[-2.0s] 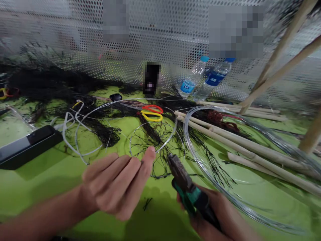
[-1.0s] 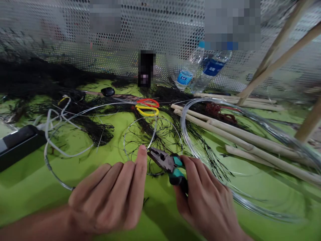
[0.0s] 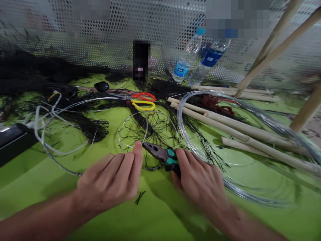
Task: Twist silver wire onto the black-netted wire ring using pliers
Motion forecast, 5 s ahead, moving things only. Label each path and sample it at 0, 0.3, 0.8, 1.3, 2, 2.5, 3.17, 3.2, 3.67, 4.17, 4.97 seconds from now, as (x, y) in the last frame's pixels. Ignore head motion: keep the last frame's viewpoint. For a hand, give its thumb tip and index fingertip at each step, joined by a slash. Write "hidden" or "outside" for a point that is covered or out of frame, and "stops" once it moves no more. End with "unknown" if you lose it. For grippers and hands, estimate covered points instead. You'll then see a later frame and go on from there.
loop of silver wire: (93, 135) (104, 137) (109, 132) (108, 126) (113, 132) (117, 133) (119, 132) (119, 132) (121, 133) stops
left hand: (137, 149)/(142, 146) (136, 151)/(144, 145) (135, 145)/(143, 139) (126, 141)/(134, 137) (133, 155)/(140, 149) (140, 155)/(140, 149) (140, 153)/(139, 151) (139, 154)/(139, 151) (141, 153)/(140, 151) stops
right hand: (180, 166)/(178, 160) (182, 168)/(177, 160) (179, 170)/(175, 163) (174, 134)/(191, 148) (133, 68)/(150, 63) (132, 69)/(150, 63) (143, 73)/(145, 71) (143, 73)/(145, 71) (144, 60)/(150, 60) (147, 50)/(150, 50) (141, 62)/(145, 60)

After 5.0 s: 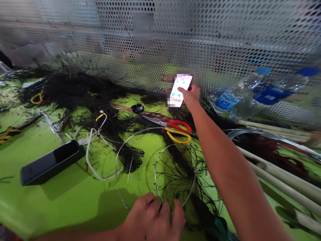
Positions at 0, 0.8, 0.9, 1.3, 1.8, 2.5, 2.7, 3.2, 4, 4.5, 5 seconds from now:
green-handled pliers: (218, 225) (218, 225) (218, 225) (218, 225) (218, 225) (218, 225) (218, 225) (217, 232) outside outside outside
loop of silver wire: (155, 169) (155, 169) (156, 169) (156, 168) (155, 168) (153, 167) (153, 166) (149, 160) (150, 160) (148, 164) (152, 160)
black smartphone: (180, 90) (180, 90) (181, 91) (180, 91) (180, 90) (179, 90) (179, 91) (180, 101) (180, 89) (180, 87) (181, 95)
left hand: (179, 209)/(178, 201) (177, 212)/(177, 201) (178, 212)/(177, 201) (179, 212)/(178, 200) (178, 210)/(176, 200) (176, 206)/(173, 197) (174, 203)/(171, 201) (171, 193)/(165, 190) (166, 201)/(166, 201) (165, 205)/(168, 206) (168, 199)/(168, 202)
right hand: (177, 88)/(181, 86) (180, 88)/(183, 88) (179, 90)/(181, 89) (176, 93)/(179, 91) (176, 94)/(181, 91) (172, 95)/(178, 94) (177, 95)/(192, 84) outside/(233, 240) (174, 87)/(183, 86) (171, 91)/(189, 85) (175, 93)/(200, 77)

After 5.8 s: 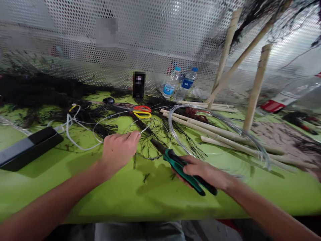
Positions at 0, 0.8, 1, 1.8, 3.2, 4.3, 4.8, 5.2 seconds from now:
green-handled pliers: (173, 161) (160, 151) (160, 151) (154, 152) (155, 155) (156, 161) (158, 161) (158, 159)
loop of silver wire: (122, 129) (124, 125) (121, 126) (119, 127) (130, 127) (134, 126) (133, 126) (129, 122)
left hand: (136, 134)/(135, 138) (136, 136)/(139, 131) (136, 135)/(139, 131) (136, 135)/(140, 130) (140, 136)/(138, 132) (138, 142)/(141, 137) (138, 140)/(141, 136) (134, 140)/(140, 141)
right hand: (179, 170)/(178, 175) (171, 179)/(162, 163) (171, 176)/(165, 166) (167, 175)/(157, 162) (160, 173)/(154, 165) (163, 180)/(154, 166) (162, 181)/(151, 158) (163, 180)/(152, 164)

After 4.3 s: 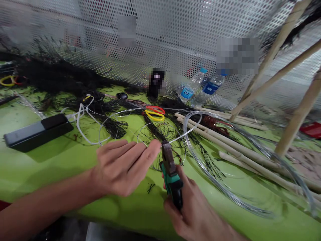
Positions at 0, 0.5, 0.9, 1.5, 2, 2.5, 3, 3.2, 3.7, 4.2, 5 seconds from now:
green-handled pliers: (172, 177) (171, 175) (172, 174) (172, 175) (170, 176) (171, 176) (184, 168) (190, 164) (193, 169) (189, 170) (179, 137)
loop of silver wire: (149, 129) (148, 129) (144, 123) (141, 122) (152, 125) (147, 127) (172, 130) (212, 128) (228, 130) (211, 130) (221, 133)
left hand: (151, 148)/(156, 144) (151, 147)/(157, 143) (147, 145)/(154, 149) (150, 144)/(164, 150) (155, 148)/(156, 147) (144, 143)/(154, 148) (172, 156)/(177, 151) (208, 159)/(217, 151) (221, 165)/(232, 159) (210, 168)/(220, 159) (218, 151)/(211, 150)
right hand: (171, 196)/(163, 177) (169, 196)/(160, 167) (172, 196)/(161, 175) (171, 198)/(164, 166) (166, 200)/(157, 175) (169, 204)/(158, 175) unknown

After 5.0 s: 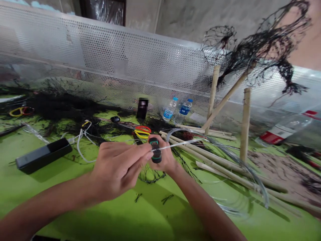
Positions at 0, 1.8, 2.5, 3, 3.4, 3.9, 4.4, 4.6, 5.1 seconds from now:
green-handled pliers: (156, 150) (166, 185) (162, 173) (162, 176) stops
loop of silver wire: (153, 144) (130, 144) (130, 132) (133, 136) (135, 137) (134, 139) (132, 140) stops
left hand: (150, 151)/(151, 152) (134, 153)/(133, 152) (140, 159)/(139, 167) (142, 166)/(140, 174) (142, 167)/(141, 176) (142, 168)/(138, 177) (141, 167)/(135, 176) stops
right hand: (146, 155)/(146, 138) (175, 199)/(171, 182) (166, 178)/(159, 164) (168, 178)/(162, 166) (168, 179)/(163, 167) (168, 181)/(161, 166) (169, 184)/(161, 168) (169, 184)/(160, 170) (170, 179)/(165, 166)

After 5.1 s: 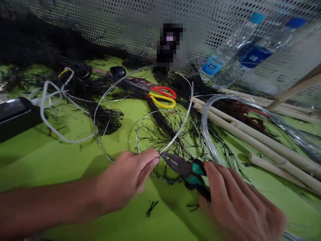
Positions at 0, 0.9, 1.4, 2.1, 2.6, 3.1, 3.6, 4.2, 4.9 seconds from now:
green-handled pliers: (194, 174) (219, 197) (195, 184) (194, 181) (188, 176) (186, 172) (191, 176) (187, 174) (191, 177)
loop of silver wire: (144, 114) (143, 107) (146, 112) (142, 115) (138, 113) (136, 115) (138, 113) (134, 118) (139, 121)
left hand: (155, 158)/(146, 171) (155, 158)/(156, 169) (160, 167)/(149, 186) (159, 163)/(147, 183) (152, 153)/(146, 164) (151, 148)/(145, 158) (152, 149)/(147, 162) (150, 148)/(139, 163) (155, 154)/(150, 172)
right hand: (206, 181)/(201, 160) (216, 209)/(207, 177) (199, 193)/(185, 169) (198, 189)/(187, 166) (194, 189)/(184, 173) (194, 186)/(184, 179) (187, 191)/(210, 214) (181, 185)/(182, 187) (189, 182)/(180, 170)

